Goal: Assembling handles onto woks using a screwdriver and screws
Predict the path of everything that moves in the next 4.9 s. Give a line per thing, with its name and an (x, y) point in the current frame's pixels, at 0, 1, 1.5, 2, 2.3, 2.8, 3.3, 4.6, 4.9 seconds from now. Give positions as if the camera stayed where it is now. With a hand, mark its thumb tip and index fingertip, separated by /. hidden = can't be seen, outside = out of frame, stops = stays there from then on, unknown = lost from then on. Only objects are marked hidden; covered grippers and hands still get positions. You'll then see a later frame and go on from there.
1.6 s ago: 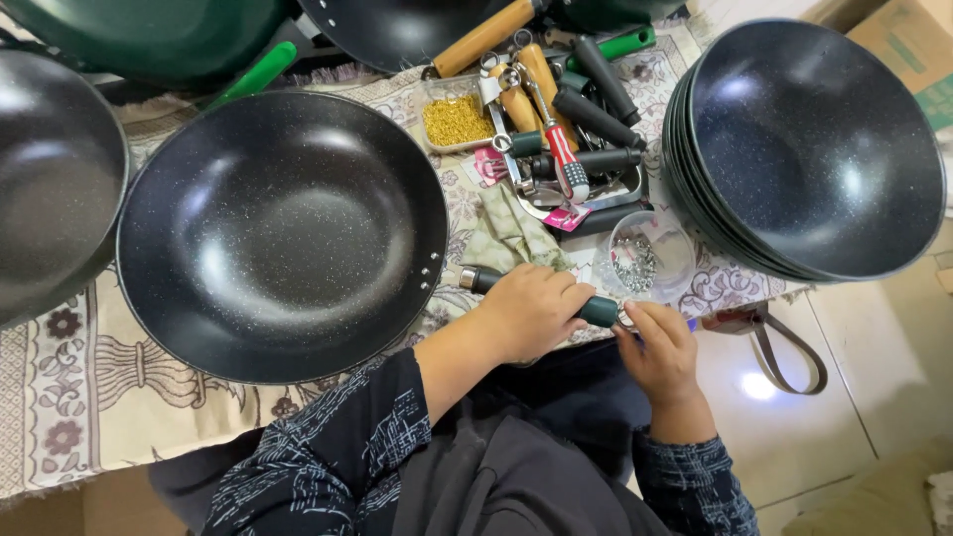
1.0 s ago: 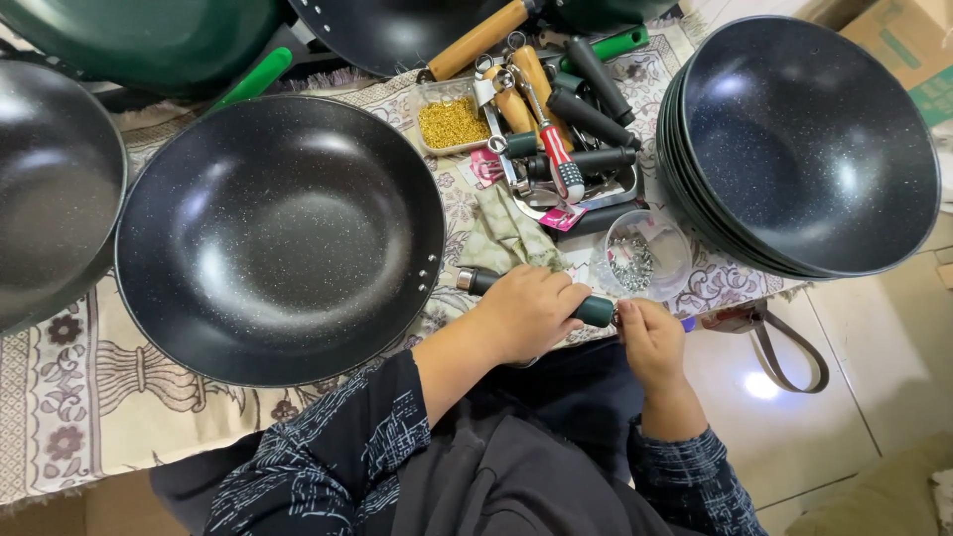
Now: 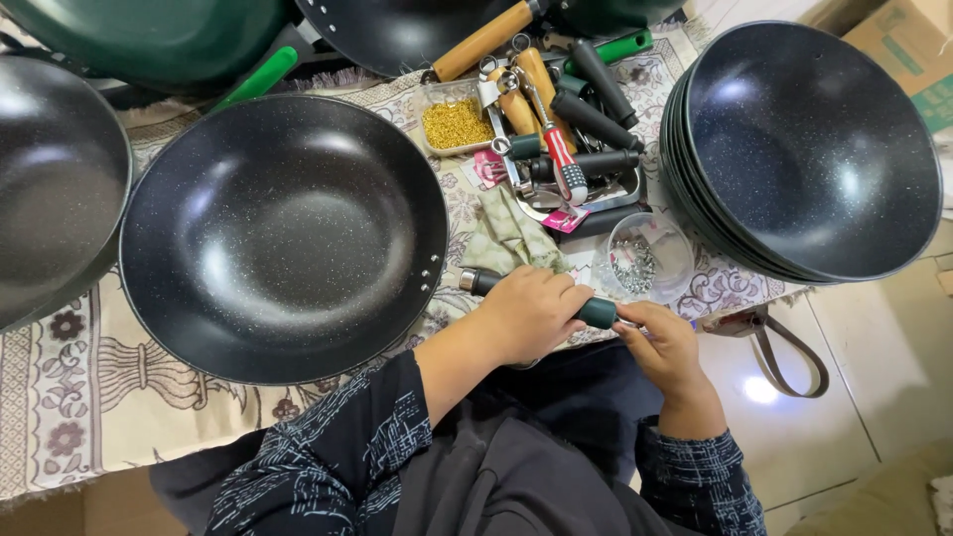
right hand: (611, 325)/(611, 307) (611, 322)/(623, 302) (628, 307)/(612, 328) (620, 315)/(620, 300) (620, 328)/(618, 307) (628, 303)/(620, 331) (610, 329)/(623, 307) (631, 304)/(619, 341) (597, 336)/(616, 312)

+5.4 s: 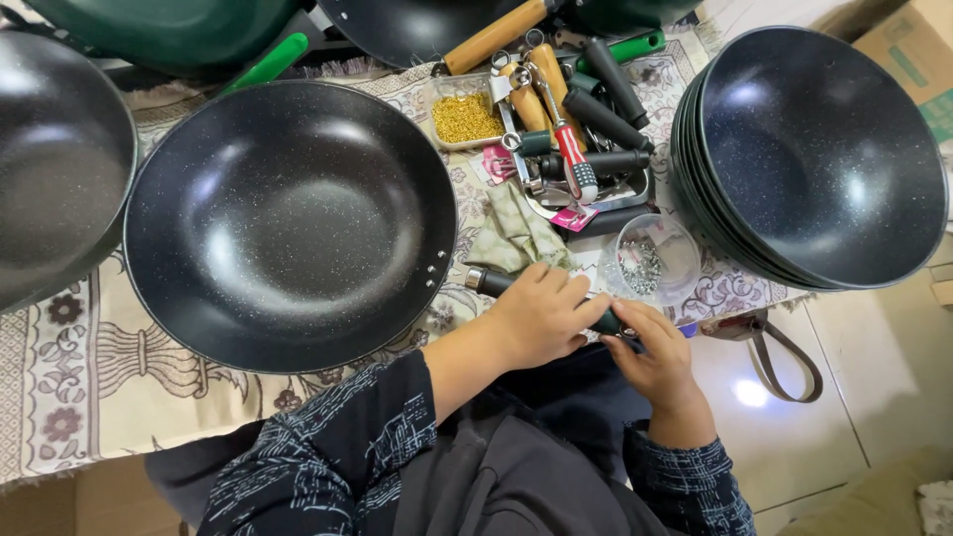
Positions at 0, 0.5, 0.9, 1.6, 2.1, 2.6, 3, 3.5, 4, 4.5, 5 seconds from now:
left hand: (577, 332)/(611, 290) (587, 327)/(602, 289) (588, 327)/(601, 288) (589, 329)/(600, 291) (585, 330)/(600, 293) (591, 328)/(598, 291) (589, 326)/(600, 289) (588, 325)/(602, 286) (596, 323)/(600, 289) (594, 326)/(603, 288) (519, 342)/(532, 282)
right hand: (600, 332)/(616, 304) (607, 330)/(623, 306) (618, 325)/(617, 316) (613, 325)/(619, 305) (627, 316)/(619, 345) (613, 326)/(626, 310) (611, 331)/(621, 310) (615, 330)/(621, 312) (622, 332)/(624, 308) (627, 327)/(619, 312) (642, 321)/(624, 324)

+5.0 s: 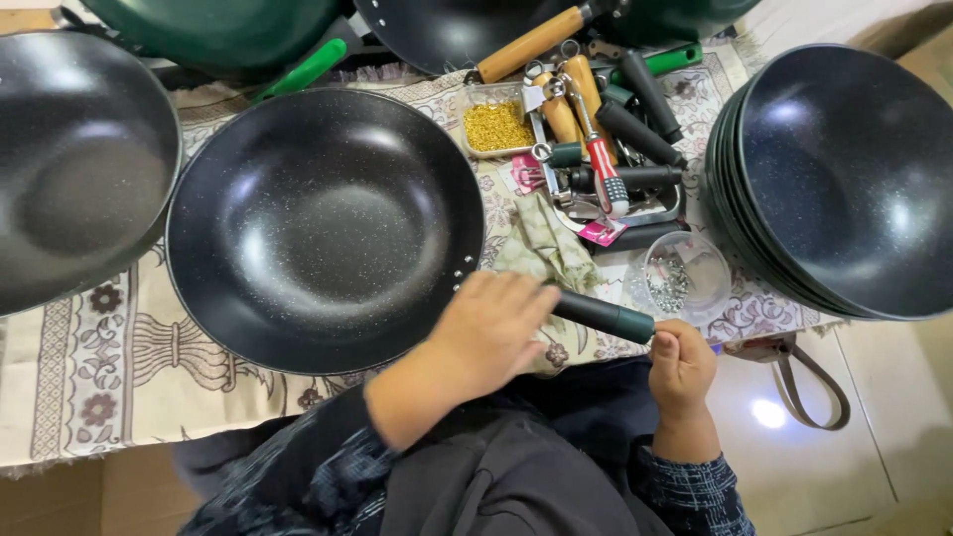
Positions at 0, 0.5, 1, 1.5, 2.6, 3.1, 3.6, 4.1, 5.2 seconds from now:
black speckled wok with black and green handle: (325, 231) (328, 234) (331, 254) (328, 249) (327, 247) (327, 246) (329, 246) (327, 249) (336, 272)
left hand: (540, 345)/(557, 286) (416, 362)/(420, 326) (437, 369)/(441, 325) (572, 287)/(578, 255) (640, 249)/(629, 216) (638, 249)/(625, 219) (643, 242)/(623, 220) (633, 237)/(620, 216) (250, 324)/(235, 292)
right hand: (665, 332)/(646, 334) (679, 302)/(662, 303) (679, 246)/(667, 247) (675, 245)/(665, 229) (674, 226)/(662, 239) (676, 223)/(663, 241) (676, 220)/(663, 239) (676, 222)/(666, 245) (531, 263)/(515, 243)

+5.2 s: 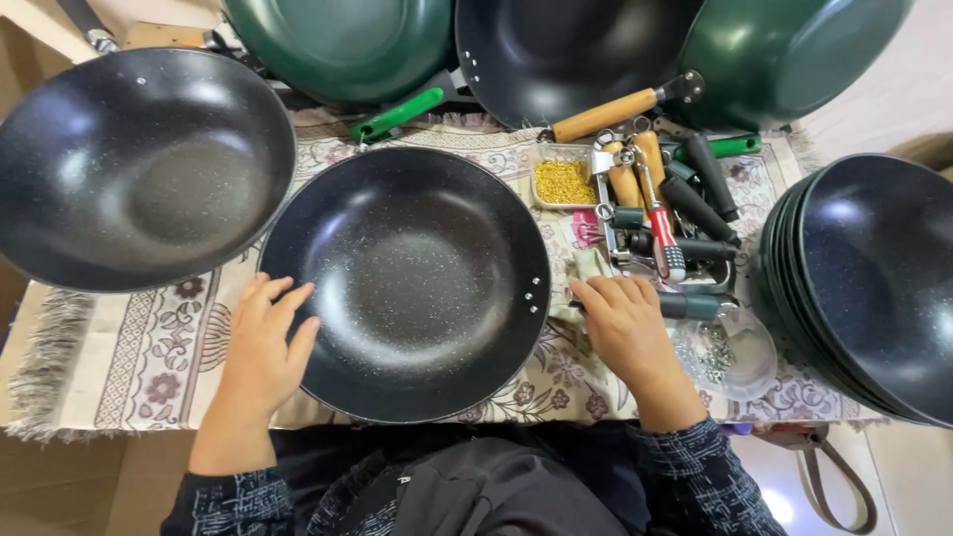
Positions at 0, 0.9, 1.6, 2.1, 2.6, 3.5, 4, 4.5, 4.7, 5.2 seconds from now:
black speckled wok with black and green handle: (405, 284) (414, 289) (408, 285) (387, 304) (396, 299) (394, 309) stops
clear rectangular tub of gold chains: (563, 176) (563, 176) (563, 176) (563, 176) (563, 176) (559, 173) (561, 174) (552, 189) (551, 190) (556, 197)
left hand: (317, 321)/(310, 289) (328, 346)/(325, 314) (309, 349)/(320, 313) (275, 390)/(294, 345) (404, 325)/(410, 282) (550, 240)/(534, 231) (549, 239)/(532, 233) (548, 238)/(528, 233) (547, 237)/(529, 233) (542, 212)/(546, 205)
right hand: (582, 303)/(570, 282) (657, 299)/(663, 273) (736, 287)/(726, 288) (713, 284)/(704, 287) (636, 231)/(633, 217) (559, 193)/(559, 184) (561, 199)/(562, 202) (548, 211)/(552, 209) (550, 210)/(552, 207) (575, 178)/(576, 172)

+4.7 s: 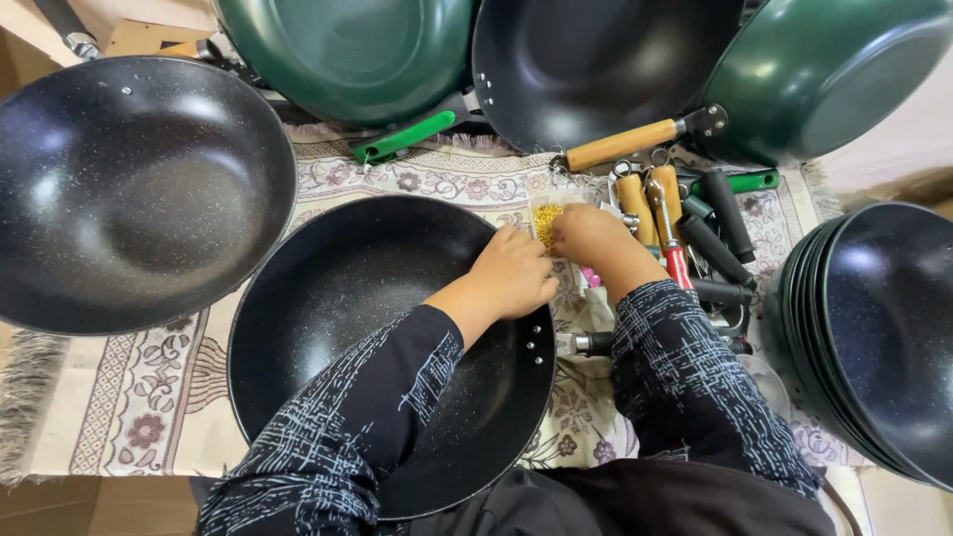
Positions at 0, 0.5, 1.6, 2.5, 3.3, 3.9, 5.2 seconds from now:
thin gold chain: hidden hidden (592, 337) (572, 366) (594, 357) (598, 364) (561, 356)
left hand: (559, 280)/(539, 272) (554, 253)/(558, 244) (571, 348)/(580, 340) (571, 351)/(582, 349) (568, 363)/(574, 357) (563, 365)/(571, 363) (563, 340)/(570, 336)
right hand: (559, 243)/(560, 238) (590, 217)/(591, 209) (625, 335)/(619, 335) (594, 371)/(577, 358) (618, 365)/(615, 355) (662, 358)/(657, 350) (552, 367)/(557, 365)

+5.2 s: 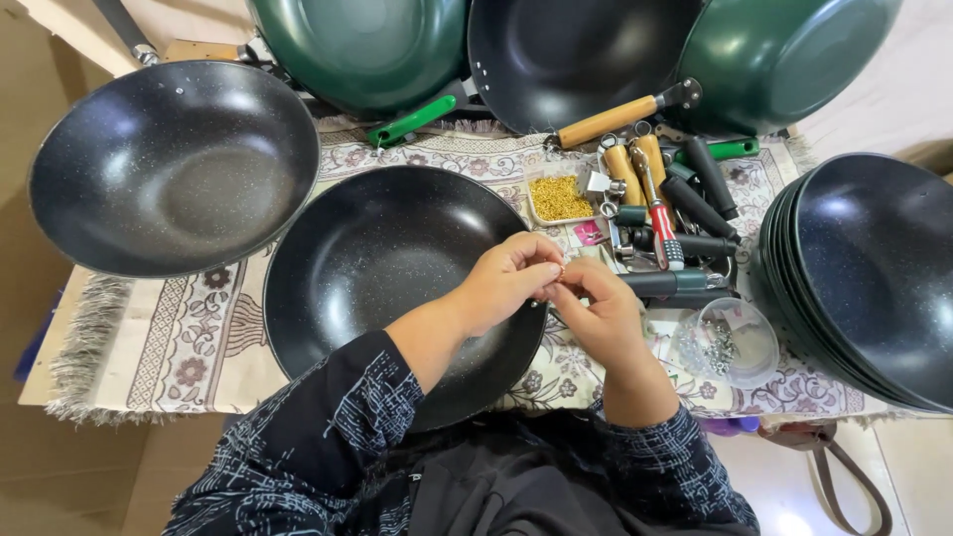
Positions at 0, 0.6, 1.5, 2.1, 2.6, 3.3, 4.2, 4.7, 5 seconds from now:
thin gold chain: (554, 280) (579, 277) (593, 308) (590, 323) (606, 363) hidden (618, 337) (620, 338) hidden
left hand: (556, 267)/(562, 264) (558, 280)/(572, 268) (564, 331)/(568, 329) (556, 335)/(562, 334) (589, 368)/(589, 359) (584, 352)/(580, 346) (580, 344)/(573, 343) (579, 344)/(571, 341) (588, 342)/(584, 338)
right hand: (546, 288)/(550, 286) (593, 271)/(587, 268) (623, 296)/(617, 287) (636, 322)/(625, 308) (621, 377)/(618, 366) (669, 374)/(679, 355) (636, 346)/(659, 341) (629, 348)/(653, 328) (627, 354)/(648, 340)

